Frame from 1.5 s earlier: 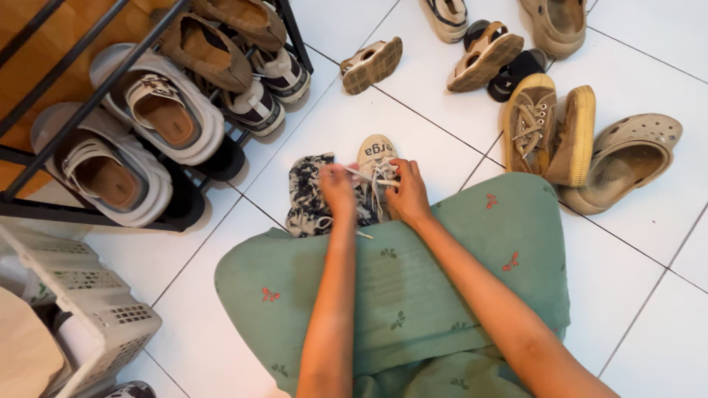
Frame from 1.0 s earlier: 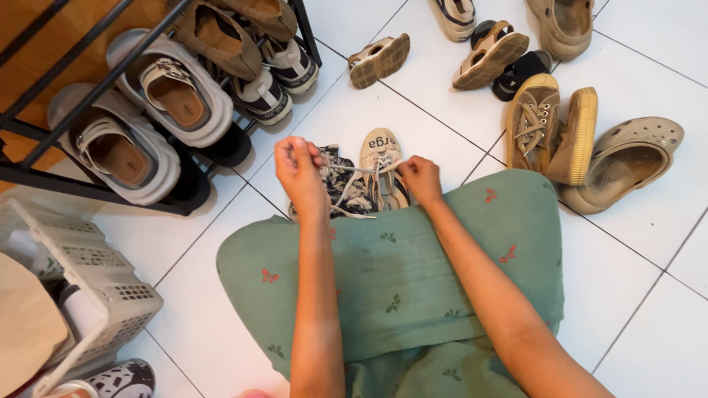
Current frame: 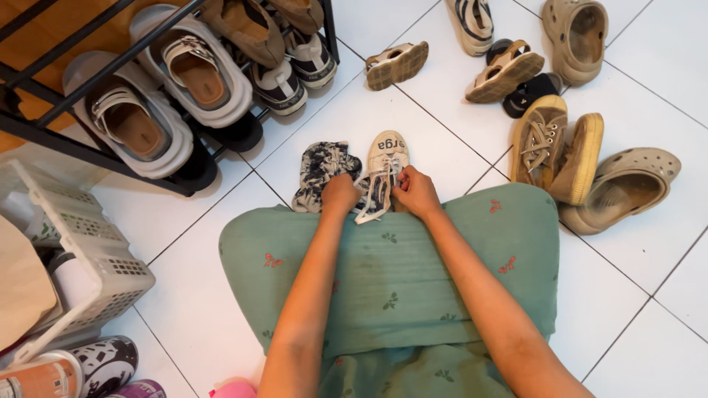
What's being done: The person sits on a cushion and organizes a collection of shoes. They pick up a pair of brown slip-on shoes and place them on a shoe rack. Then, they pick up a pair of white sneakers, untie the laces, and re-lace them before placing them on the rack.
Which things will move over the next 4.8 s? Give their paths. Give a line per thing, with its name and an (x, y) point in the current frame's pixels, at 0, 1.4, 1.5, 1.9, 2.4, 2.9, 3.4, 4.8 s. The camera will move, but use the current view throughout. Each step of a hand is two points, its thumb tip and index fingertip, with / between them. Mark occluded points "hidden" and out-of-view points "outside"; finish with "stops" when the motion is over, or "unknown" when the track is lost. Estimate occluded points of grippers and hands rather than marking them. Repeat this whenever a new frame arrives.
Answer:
white striped sneaker with 'erga' on toe: (386, 171) (390, 170) (390, 167) (389, 167) (388, 167) (386, 166) (394, 171) (400, 164)
left hand: (356, 193)/(349, 190) (392, 172)/(390, 164) (394, 174)/(393, 167) (392, 174)/(392, 171) (393, 173)/(392, 170) (395, 173)/(394, 171) (377, 165)/(361, 148) (399, 183)/(394, 181)
right hand: (394, 188)/(401, 181) (409, 177)/(406, 176) (411, 177)/(406, 176) (409, 176)/(405, 175) (408, 176)/(404, 175) (408, 175)/(404, 176) (481, 134)/(479, 136) (410, 184)/(418, 169)

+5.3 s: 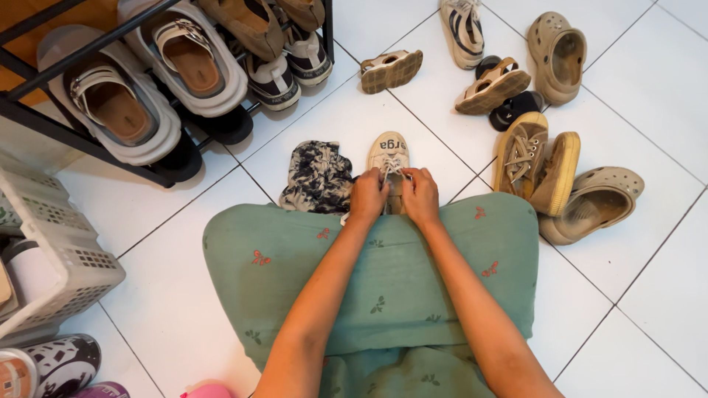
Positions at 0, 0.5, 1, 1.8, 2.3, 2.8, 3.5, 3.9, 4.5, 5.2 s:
left hand: (387, 183)/(379, 182) (382, 179)/(380, 175) (383, 178)/(385, 177) (348, 151)/(352, 149) (364, 203)/(352, 199) (364, 138)/(378, 126) (400, 186)/(396, 183) (395, 185)/(394, 189) (395, 182)/(392, 187) (382, 184)/(372, 164)
right hand: (406, 183)/(405, 173) (394, 179)/(392, 168) (393, 180)/(391, 166) (396, 182)/(400, 178) (393, 195)/(398, 183) (390, 196)/(399, 183) (403, 181)/(403, 179) (403, 180)/(401, 179) (403, 182)/(401, 178) (471, 153)/(468, 153)

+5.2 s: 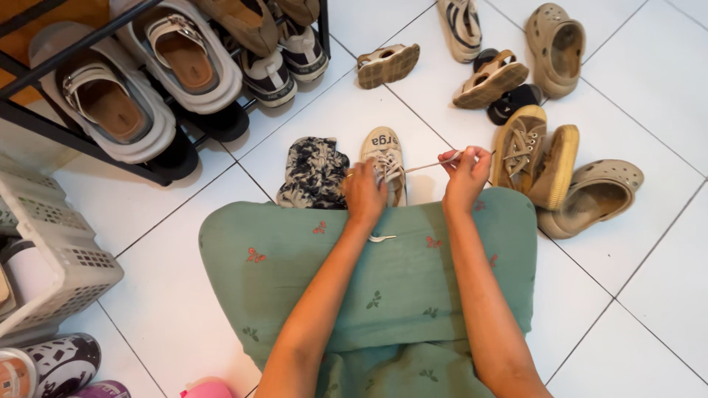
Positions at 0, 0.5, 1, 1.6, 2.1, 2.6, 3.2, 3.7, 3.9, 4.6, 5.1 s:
white striped sneaker with 'erga' on toe: (385, 166) (399, 175) (391, 184) (385, 185) (381, 181) (379, 175) (378, 171) (377, 169) (385, 167) (393, 169) (392, 170)
left hand: (381, 182)/(371, 162) (380, 165)/(374, 163) (398, 134)/(382, 156) (382, 133)/(395, 158) (370, 142)/(382, 164) (344, 139)/(360, 163) (341, 151)/(321, 142) (380, 176)/(378, 174) (383, 177)/(383, 175) (380, 164)/(381, 175) (389, 161)/(395, 156)
right hand: (471, 151)/(468, 151) (546, 141)/(539, 141) (432, 146)/(425, 143) (406, 158)/(397, 153) (396, 173)/(390, 157) (434, 149)/(435, 151) (449, 157)/(461, 147) (401, 177)/(402, 181) (404, 174)/(402, 182) (429, 161)/(427, 174) (412, 167)/(405, 164)

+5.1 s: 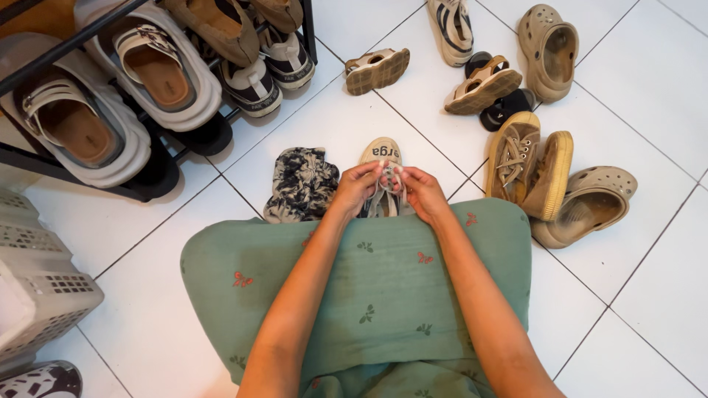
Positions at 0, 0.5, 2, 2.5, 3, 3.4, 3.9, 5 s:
white striped sneaker with 'erga' on toe: (383, 177) (383, 175) (382, 172) (381, 173) (384, 173) (380, 176) (385, 181) (369, 165)
left hand: (379, 168)/(386, 162) (394, 180)/(386, 175) (392, 174)/(380, 179) (391, 168)/(380, 174) (391, 164)/(380, 170) (391, 155)/(376, 159) (397, 148)/(381, 148) (372, 186)/(361, 186)
right hand: (404, 173)/(396, 170) (395, 180)/(390, 174) (387, 193)/(391, 189) (387, 194)/(394, 185) (389, 181)/(395, 176) (382, 213)/(385, 208) (379, 225)/(379, 222) (389, 188)/(385, 184)

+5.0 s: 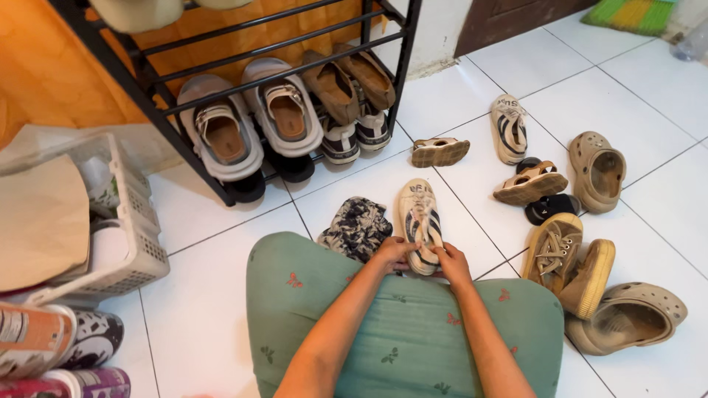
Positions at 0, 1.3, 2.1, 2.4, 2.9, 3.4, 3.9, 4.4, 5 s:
white striped sneaker with 'erga' on toe: (420, 224) (266, 186) (373, 180) (366, 107) (328, 71) stops
white striped sneaker with 'Supe' on toe: (509, 128) (509, 128) (509, 128) (509, 128) (509, 128) (509, 128) (509, 128) (509, 128) (532, 124)
left hand: (419, 243)/(408, 243) (238, 200)/(246, 204) (300, 182)/(305, 185) (346, 204)/(339, 205) (346, 203)/(343, 205) (349, 203)/(344, 204) (358, 209)/(352, 207) (445, 202)/(445, 194) (525, 160)/(525, 148)
right hand: (435, 246)/(431, 244) (277, 183)/(283, 189) (420, 184)/(410, 191) (386, 120)/(383, 126) (338, 71)/(344, 82) (342, 71)/(350, 93) (389, 141)/(393, 141) (509, 191)/(519, 189) (518, 193)/(522, 191)

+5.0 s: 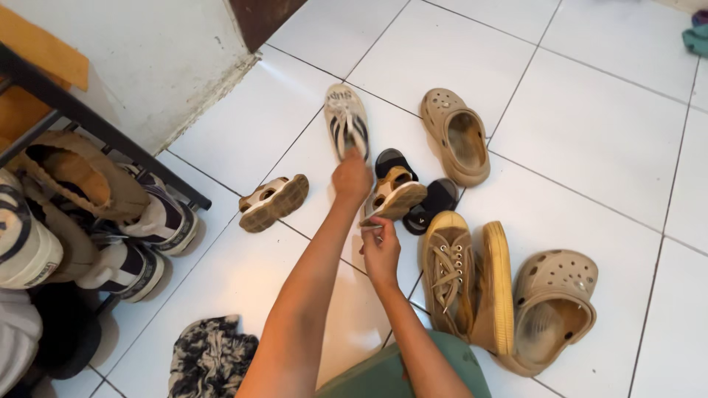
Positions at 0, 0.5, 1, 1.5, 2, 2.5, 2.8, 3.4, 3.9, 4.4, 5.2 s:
white striped sneaker with 'Supe' on toe: (347, 124) (313, 272) (277, 376) (251, 389) (251, 384) (255, 389) (257, 389) (258, 370) (268, 363) (255, 378) (250, 384)
left hand: (362, 167)/(356, 153) (317, 321)/(307, 303) (284, 385)/(288, 377) (276, 376)/(272, 345) (273, 356)/(278, 337) (213, 356)/(237, 354) (155, 350)/(196, 359) (274, 370)/(272, 350) (190, 335)/(217, 331) (281, 371)/(276, 352) (279, 368)/(278, 358)
right hand: (365, 228)/(369, 219) (342, 262)/(347, 251) (299, 362)/(303, 358) outside outside/(269, 361) (290, 366)/(289, 336) (290, 365)/(285, 343) (276, 369)/(288, 371) (291, 353)/(291, 341) (284, 358)/(286, 351) (298, 366)/(295, 354)

